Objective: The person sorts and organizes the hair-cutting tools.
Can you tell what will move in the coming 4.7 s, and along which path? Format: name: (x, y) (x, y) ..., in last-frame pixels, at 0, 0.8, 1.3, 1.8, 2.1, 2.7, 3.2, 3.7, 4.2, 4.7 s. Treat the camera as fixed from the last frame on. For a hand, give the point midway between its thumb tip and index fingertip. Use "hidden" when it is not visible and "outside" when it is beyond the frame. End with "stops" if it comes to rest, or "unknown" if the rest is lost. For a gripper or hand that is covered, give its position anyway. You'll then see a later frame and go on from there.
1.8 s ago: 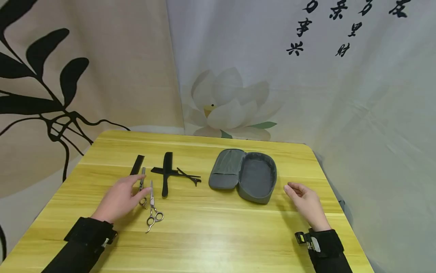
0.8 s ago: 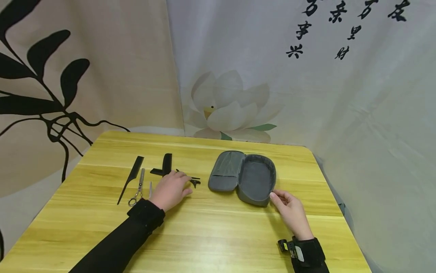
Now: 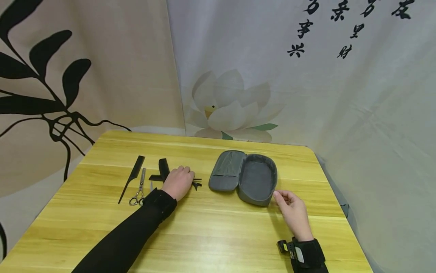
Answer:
black hair clip: (194, 183) (193, 184) (195, 183) (200, 177) (206, 177) (205, 184) (221, 197) (228, 203) stops
black tail comb: (159, 178) (154, 182) (156, 181) (168, 180) (173, 187) stops
wide black handled comb: (165, 171) (161, 173) (163, 175) (161, 178) (152, 187) stops
silver cutting scissors: (151, 187) (155, 187) (156, 187) (155, 187) (149, 202) stops
left hand: (187, 178) (187, 183) (190, 183) (199, 179) (204, 179) (204, 186) (218, 198) (223, 202) (227, 207) (226, 206)
right hand: (272, 191) (272, 191) (272, 192) (272, 192) (272, 192) (267, 190) (242, 201) (232, 208) (232, 211) (236, 212)

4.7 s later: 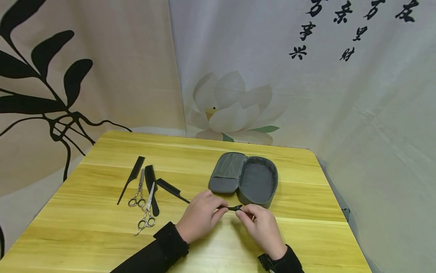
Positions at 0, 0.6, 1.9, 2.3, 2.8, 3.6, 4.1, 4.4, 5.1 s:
black hair clip: (228, 208) (233, 197) (237, 196) (247, 186) (258, 172) (252, 187) (250, 188) (253, 187) (247, 188)
left hand: (225, 208) (211, 193) (210, 194) (213, 199) stops
right hand: (235, 215) (244, 208) (246, 205) (255, 197) (264, 185) (262, 189) (261, 191) (263, 191) (254, 196)

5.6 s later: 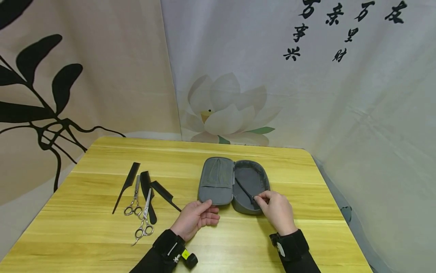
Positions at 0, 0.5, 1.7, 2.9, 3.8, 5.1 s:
left hand: (212, 204) (212, 205) (216, 213) (178, 209) (176, 207) (165, 207)

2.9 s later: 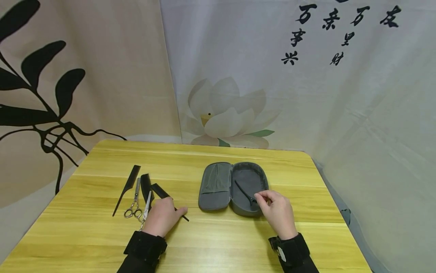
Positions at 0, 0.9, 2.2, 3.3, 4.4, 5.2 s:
black tail comb: (166, 196) (165, 196) (175, 199) (180, 198) (188, 185) (213, 201)
left hand: (178, 212) (176, 209) (165, 210) (170, 213) (196, 195) (223, 211)
right hand: (254, 197) (253, 198) (251, 199) (250, 199) (244, 200) (224, 215)

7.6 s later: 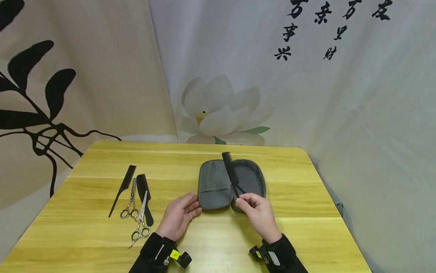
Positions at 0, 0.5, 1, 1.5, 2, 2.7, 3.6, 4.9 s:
black tail comb: (233, 179) (236, 177) (255, 172) (256, 172) (251, 174) (246, 179) (240, 191) (241, 187)
left hand: (192, 194) (202, 203) stops
right hand: (233, 201) (236, 198) (250, 190) (251, 189) (249, 191) (244, 197) (241, 200) (243, 205)

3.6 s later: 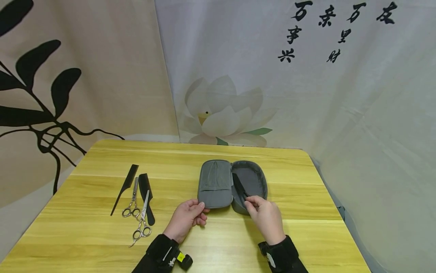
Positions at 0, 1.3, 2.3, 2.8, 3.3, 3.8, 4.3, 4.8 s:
right hand: (243, 202) (244, 206) (242, 209) (241, 210) (241, 210) (241, 210) (243, 207) (246, 203)

